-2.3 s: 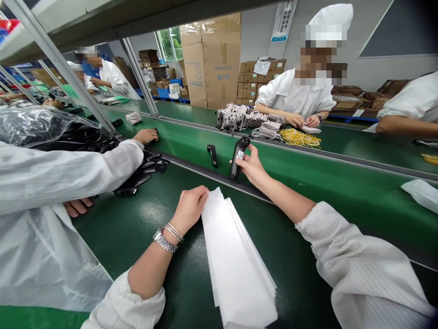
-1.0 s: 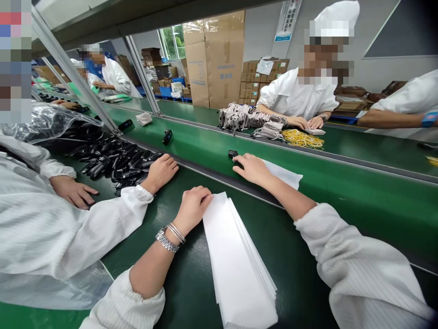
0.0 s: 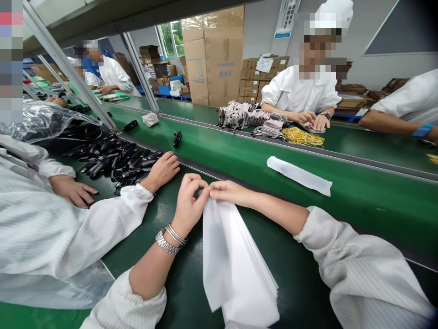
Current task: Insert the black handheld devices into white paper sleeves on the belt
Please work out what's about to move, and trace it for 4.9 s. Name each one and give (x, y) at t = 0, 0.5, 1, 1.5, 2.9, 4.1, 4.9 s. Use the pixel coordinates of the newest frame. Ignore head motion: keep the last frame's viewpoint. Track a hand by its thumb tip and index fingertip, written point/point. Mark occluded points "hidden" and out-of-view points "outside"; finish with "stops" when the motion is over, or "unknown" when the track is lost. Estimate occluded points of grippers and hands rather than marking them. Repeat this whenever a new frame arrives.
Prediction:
black handheld device: (177, 139) (177, 139) (177, 139) (177, 139) (177, 139) (234, 156) (244, 156)
white paper sleeve: (219, 247) (267, 171) (406, 200) stops
left hand: (209, 187)/(208, 192) (211, 190)/(213, 193) (214, 194)/(216, 197) (215, 196)/(218, 197) (216, 197)/(218, 199) (215, 197)/(218, 199) (216, 203)/(210, 203)
right hand: (209, 193)/(209, 196) (250, 141)/(249, 150) (242, 154)/(244, 144) (240, 159)/(242, 149) (239, 164)/(241, 153) (237, 165)/(237, 156) (247, 166)/(241, 159)

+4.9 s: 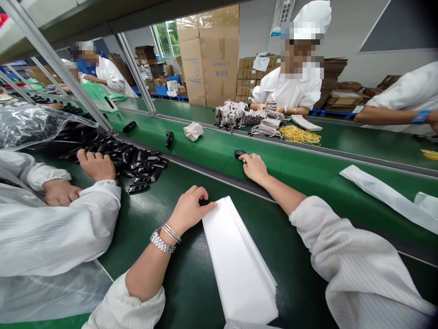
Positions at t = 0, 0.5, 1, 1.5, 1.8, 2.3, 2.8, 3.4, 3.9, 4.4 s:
black handheld device: (240, 155) (226, 163) (213, 174) hidden hidden hidden hidden hidden hidden hidden
white paper sleeve: (236, 260) (231, 256) (230, 256) (226, 233) (257, 176) (376, 193) stops
left hand: (214, 203)/(208, 203) (211, 197)/(210, 206) (215, 198)/(213, 200) (203, 185)/(203, 191) (207, 191)/(209, 194) (211, 195)/(214, 196) stops
right hand: (244, 165)/(239, 158) (228, 164)/(237, 146) (213, 182)/(217, 159) (210, 183)/(209, 190) (246, 146)/(247, 153) (246, 151)/(245, 144) (240, 156)/(241, 149) (238, 157)/(239, 149) stops

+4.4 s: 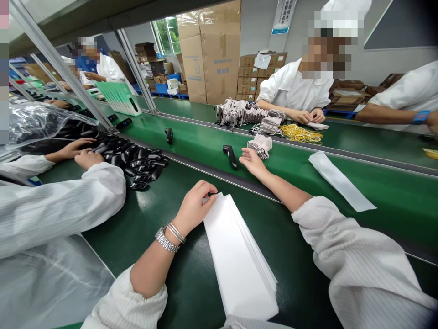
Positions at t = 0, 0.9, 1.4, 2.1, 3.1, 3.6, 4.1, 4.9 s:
black handheld device: (231, 156) (243, 156) (243, 152) (211, 176) hidden hidden hidden hidden
white paper sleeve: (237, 258) (237, 258) (231, 251) (213, 246) (360, 193) stops
left hand: (215, 195)/(217, 196) (213, 197)/(213, 197) (208, 192)/(207, 201) (213, 192)/(212, 195) (209, 191)/(211, 191) (211, 192)/(213, 191) stops
right hand: (239, 159)/(241, 150) (245, 165)/(241, 157) (240, 157)/(246, 140) (210, 183)/(209, 171) (253, 147)/(256, 136) (250, 151)/(255, 143) (248, 153)/(253, 145) (247, 156)/(251, 147)

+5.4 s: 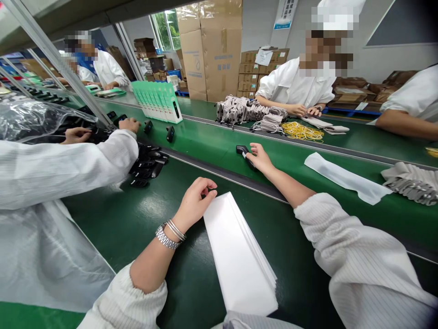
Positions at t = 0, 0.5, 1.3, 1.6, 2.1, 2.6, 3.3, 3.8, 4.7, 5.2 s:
black handheld device: (244, 154) (250, 153) (225, 161) (223, 164) hidden hidden hidden hidden hidden hidden
black handheld device: (170, 133) (170, 133) (170, 133) (170, 133) (170, 133) (170, 133) (170, 133) (170, 133) (170, 133) (238, 156)
white paper sleeve: (237, 255) (237, 255) (232, 252) (232, 253) (224, 238) (260, 169) (294, 165) stops
left hand: (214, 192)/(217, 190) (214, 201)/(209, 200) (211, 196)/(209, 205) (215, 197)/(211, 201) (209, 184)/(205, 191) (210, 185)/(210, 193) (214, 189)/(214, 196) (215, 191)/(214, 197) (214, 192)/(215, 198) (214, 208)/(205, 204)
right hand: (246, 155)/(250, 145) (252, 161)/(250, 149) (227, 160)/(234, 141) (224, 161)/(234, 143) (208, 183)/(207, 189) (244, 142)/(247, 150) (244, 155)/(247, 146) (243, 156)/(246, 146) (242, 159)/(244, 149) (242, 162)/(244, 152)

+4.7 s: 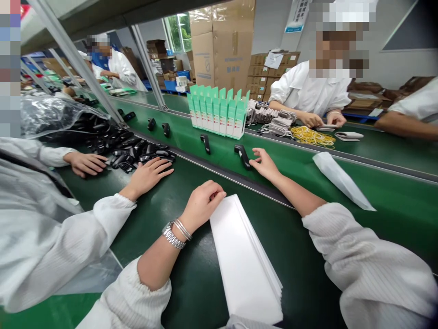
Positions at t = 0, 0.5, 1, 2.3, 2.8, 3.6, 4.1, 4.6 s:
black handheld device: (242, 156) (252, 157) (255, 150) hidden hidden hidden hidden hidden
black handheld device: (205, 143) (205, 143) (205, 143) (205, 143) (251, 152) (232, 167) hidden hidden
black handheld device: (166, 130) (166, 130) (166, 130) (166, 130) (166, 130) (166, 130) (166, 130) (222, 149)
white paper sleeve: (243, 259) (243, 259) (240, 254) (258, 190) (351, 187) stops
white paper sleeve: hidden hidden hidden (232, 251) (232, 251) (244, 255) (237, 232) (286, 167)
left hand: (224, 192)/(224, 198) (222, 209)/(213, 204) (218, 193)/(218, 201) (211, 217)/(203, 213) (218, 202)/(214, 207) (227, 195)/(221, 199) (213, 180)/(211, 187) (219, 193)/(214, 203)
right hand: (251, 161)/(254, 150) (252, 164)/(253, 153) (253, 155)/(259, 140) (247, 154)/(247, 160) (255, 160)/(254, 152) (227, 173)/(236, 144) (221, 178)/(221, 186) (228, 158)/(230, 151)

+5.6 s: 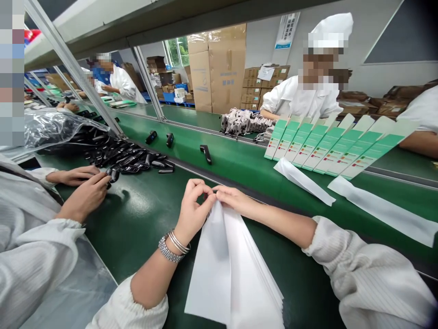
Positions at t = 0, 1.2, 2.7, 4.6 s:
black handheld device: (206, 154) (220, 154) hidden hidden
white paper sleeve: (211, 260) (273, 180) stops
white paper sleeve: (252, 270) (252, 270) (275, 168) (310, 176)
left hand: (214, 194)/(212, 199) (216, 204)/(212, 207) (213, 196)/(213, 202) unknown
right hand: (214, 194)/(209, 196) (223, 162)/(220, 156) (265, 137)/(260, 144) (246, 165)/(248, 154)

